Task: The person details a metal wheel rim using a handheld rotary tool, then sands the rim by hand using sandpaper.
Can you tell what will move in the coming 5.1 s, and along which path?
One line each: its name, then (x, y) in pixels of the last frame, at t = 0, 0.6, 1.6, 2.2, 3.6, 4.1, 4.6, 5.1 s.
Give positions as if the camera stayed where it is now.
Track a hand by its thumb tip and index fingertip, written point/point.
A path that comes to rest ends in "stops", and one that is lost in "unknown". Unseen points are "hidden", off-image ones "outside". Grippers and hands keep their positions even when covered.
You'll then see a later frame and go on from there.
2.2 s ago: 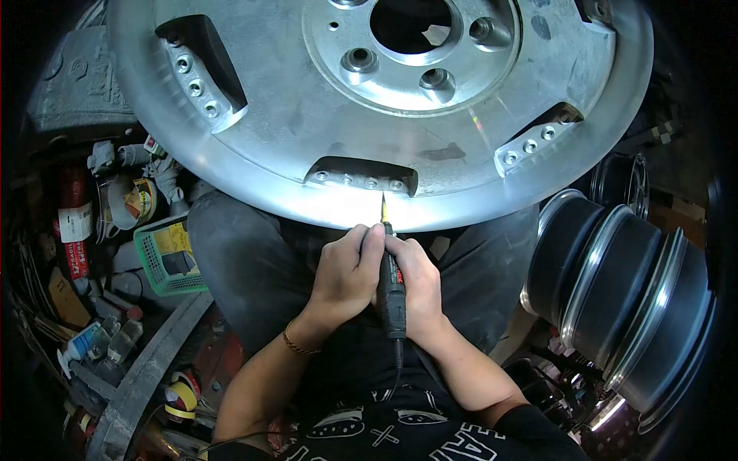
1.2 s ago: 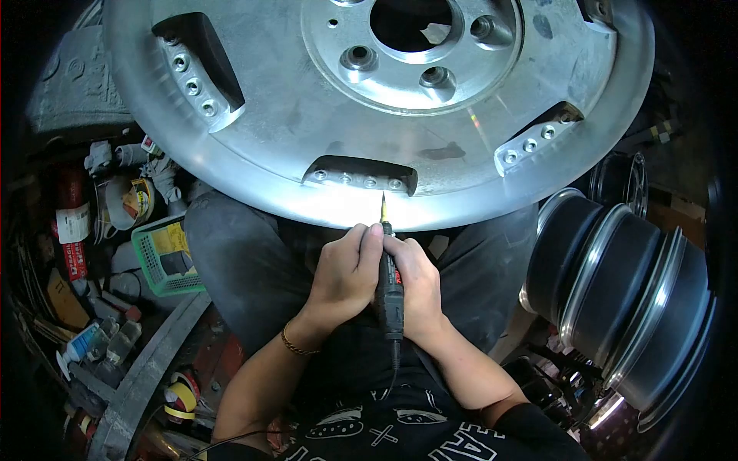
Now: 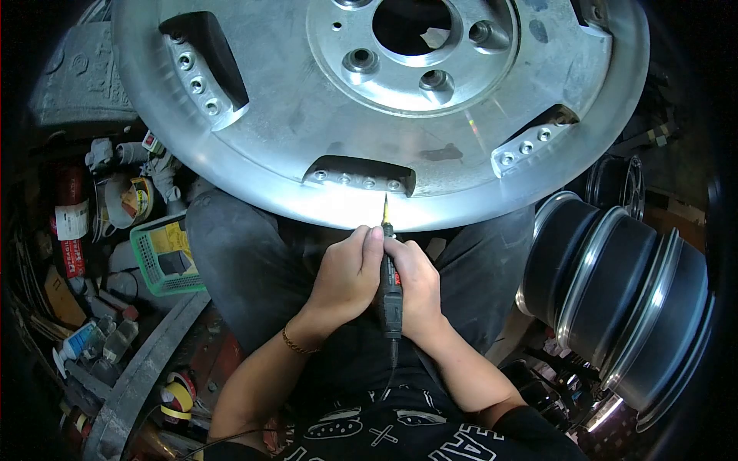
black corded rotary tool: (391, 274) (382, 273) (351, 273) (358, 270) (318, 268) (296, 268) (297, 270) (302, 273)
left hand: (380, 230)/(375, 249) (368, 229)/(366, 248) (329, 226)/(338, 244) (337, 224)/(340, 247) (288, 220)/(308, 246) (267, 220)/(293, 243) (267, 224)/(296, 243) (276, 228)/(301, 244)
right hand: (376, 277)/(381, 240) (369, 276)/(372, 239) (339, 276)/(338, 236) (343, 274)/(345, 234) (310, 271)/(304, 228) (292, 277)/(284, 229) (293, 278)/(283, 231) (302, 274)/(286, 231)

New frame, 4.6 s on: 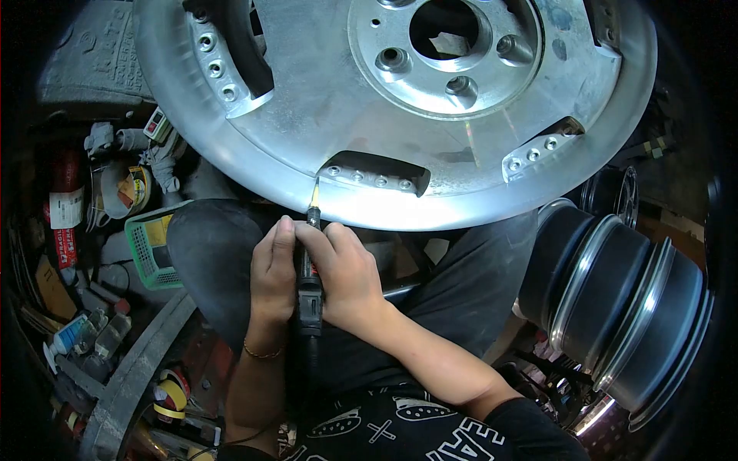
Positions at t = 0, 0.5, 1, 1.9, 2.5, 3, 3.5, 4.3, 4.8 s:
black corded rotary tool: (310, 266) (315, 269) (316, 270) (328, 269) (315, 267) (316, 268) (332, 269) (358, 272) (352, 273)
left hand: (281, 217)/(309, 238) (290, 222)/(314, 239) (300, 233)/(308, 240) (303, 223)/(317, 246) (287, 221)/(309, 246) (287, 223)/(310, 246) (307, 225)/(324, 245) (339, 228)/(347, 250) (332, 229)/(341, 251)
right hand: (305, 274)/(299, 225) (314, 270)/(302, 225) (314, 273)/(302, 229) (319, 276)/(315, 229) (309, 269)/(303, 225) (308, 271)/(305, 227) (323, 273)/(321, 231) (349, 275)/(349, 235) (345, 276)/(345, 235)

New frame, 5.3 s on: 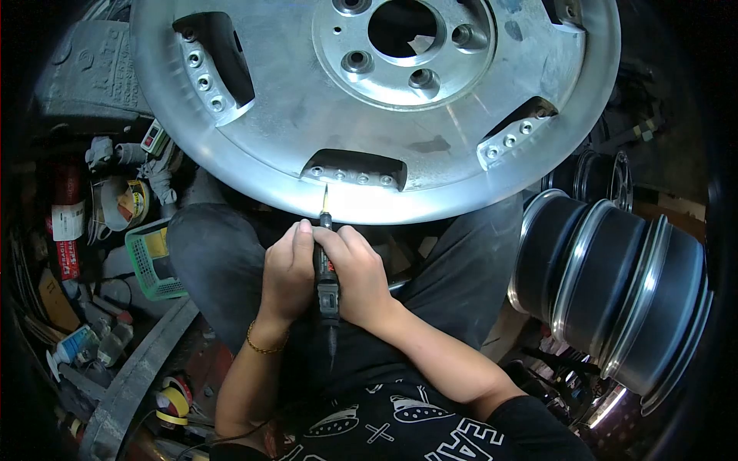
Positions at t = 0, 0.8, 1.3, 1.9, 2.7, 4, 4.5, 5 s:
black corded rotary tool: (326, 265) (340, 265) (351, 267) (340, 264) (357, 265) (380, 266) (377, 266) (365, 271)
left hand: (302, 222)/(315, 244) (317, 224)/(328, 243) (331, 225)/(339, 246) (316, 222)/(327, 242) (336, 223)/(343, 241) (362, 224)/(366, 243) (359, 224)/(364, 242) (350, 237)/(358, 249)
right hand: (321, 269)/(314, 227) (335, 269)/(330, 230) (341, 272)/(338, 234) (332, 267)/(328, 227) (350, 269)/(347, 230) (366, 267)/(368, 232) (369, 266)/(369, 233) (351, 274)/(354, 236)

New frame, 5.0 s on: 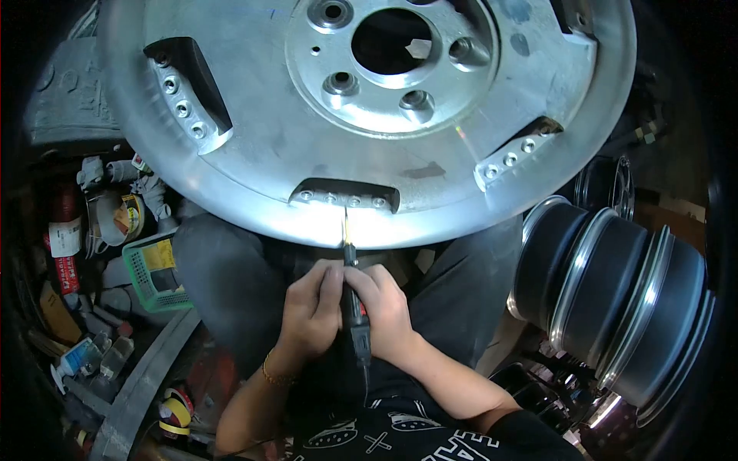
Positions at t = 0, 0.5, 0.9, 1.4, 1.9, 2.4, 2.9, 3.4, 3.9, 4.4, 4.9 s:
black corded rotary tool: (355, 302) (375, 294) (373, 294) (375, 297) (371, 299) (393, 297) (388, 298) (377, 299) (383, 297) (397, 297) (394, 297)
left hand: (339, 269)/(348, 280) (369, 288)/(364, 265) (367, 285)/(362, 271) (367, 284)/(364, 269) (363, 286)/(361, 276) (387, 282)/(383, 273) (380, 284)/(377, 276) (367, 285)/(364, 276) (376, 281)/(375, 273) (392, 277)/(388, 269) (384, 276)/(378, 271)
right hand: (342, 303)/(344, 267) (360, 305)/(365, 256) (360, 301)/(364, 259) (362, 303)/(366, 259) (356, 303)/(360, 258) (378, 302)/(385, 256) (371, 303)/(380, 256) (358, 303)/(366, 256) (366, 301)/(374, 254) (382, 298)/(389, 253) (375, 296)/(383, 253)

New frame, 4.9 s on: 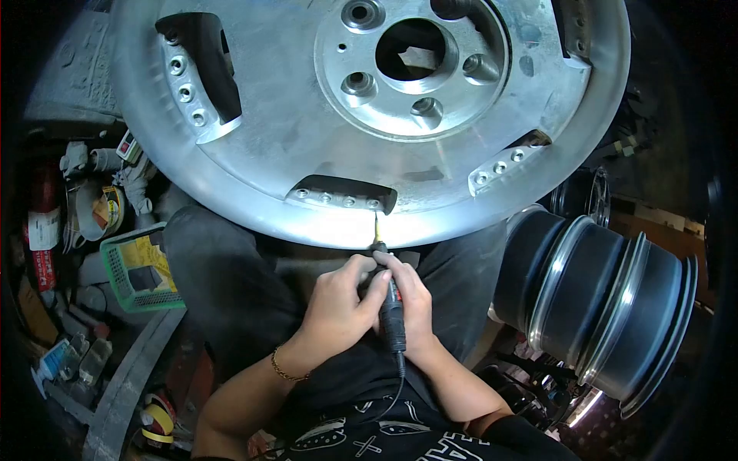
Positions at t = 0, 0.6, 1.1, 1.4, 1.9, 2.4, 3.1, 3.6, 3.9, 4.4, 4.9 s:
black corded rotary tool: (391, 296) (373, 298) (359, 299) (357, 301) (353, 297) (351, 298) (368, 295) (380, 297) (383, 297) (367, 298) (346, 296)
left hand: (381, 276)/(374, 271) (366, 281)/(359, 277) (350, 281)/(345, 279) (354, 281)/(339, 281) (342, 277)/(337, 277) (343, 276)/(337, 279) (362, 275)/(354, 275) (375, 279)/(364, 277) (377, 281)/(369, 278) (360, 279)/(352, 279) (337, 275)/(334, 277)
right hand: (371, 296)/(381, 252) (355, 301)/(364, 255) (339, 302)/(347, 258) (337, 303)/(346, 258) (333, 300)/(340, 257) (331, 299)/(339, 256) (344, 295)/(356, 254) (358, 295)/(369, 255) (362, 295)/(373, 257) (346, 299)/(356, 257) (326, 302)/(334, 256)

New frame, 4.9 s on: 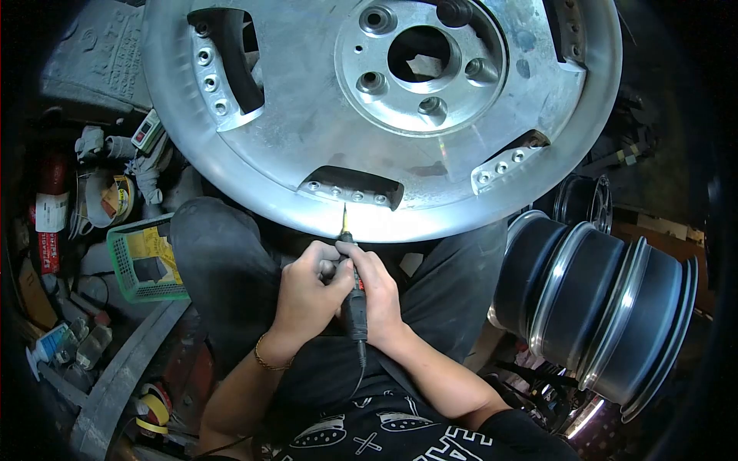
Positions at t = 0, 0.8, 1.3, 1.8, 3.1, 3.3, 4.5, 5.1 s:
black corded rotary tool: (353, 284) (341, 283) (344, 284) (333, 283) (306, 275) (298, 275) (389, 285) (354, 326)
left hand: (345, 263)/(341, 265) (331, 262)/(327, 264) (337, 267)/(329, 268) (323, 262)/(323, 263) (295, 251)/(298, 250) (288, 251)/(292, 249) (384, 266)/(379, 260) (356, 338)/(352, 316)
right hand: (332, 289)/(342, 243) (322, 289)/(331, 243) (324, 291)/(333, 244) (313, 289)/(322, 240) (297, 277)/(293, 232) (289, 278)/(287, 231) (367, 288)/(384, 245) (359, 339)/(364, 285)

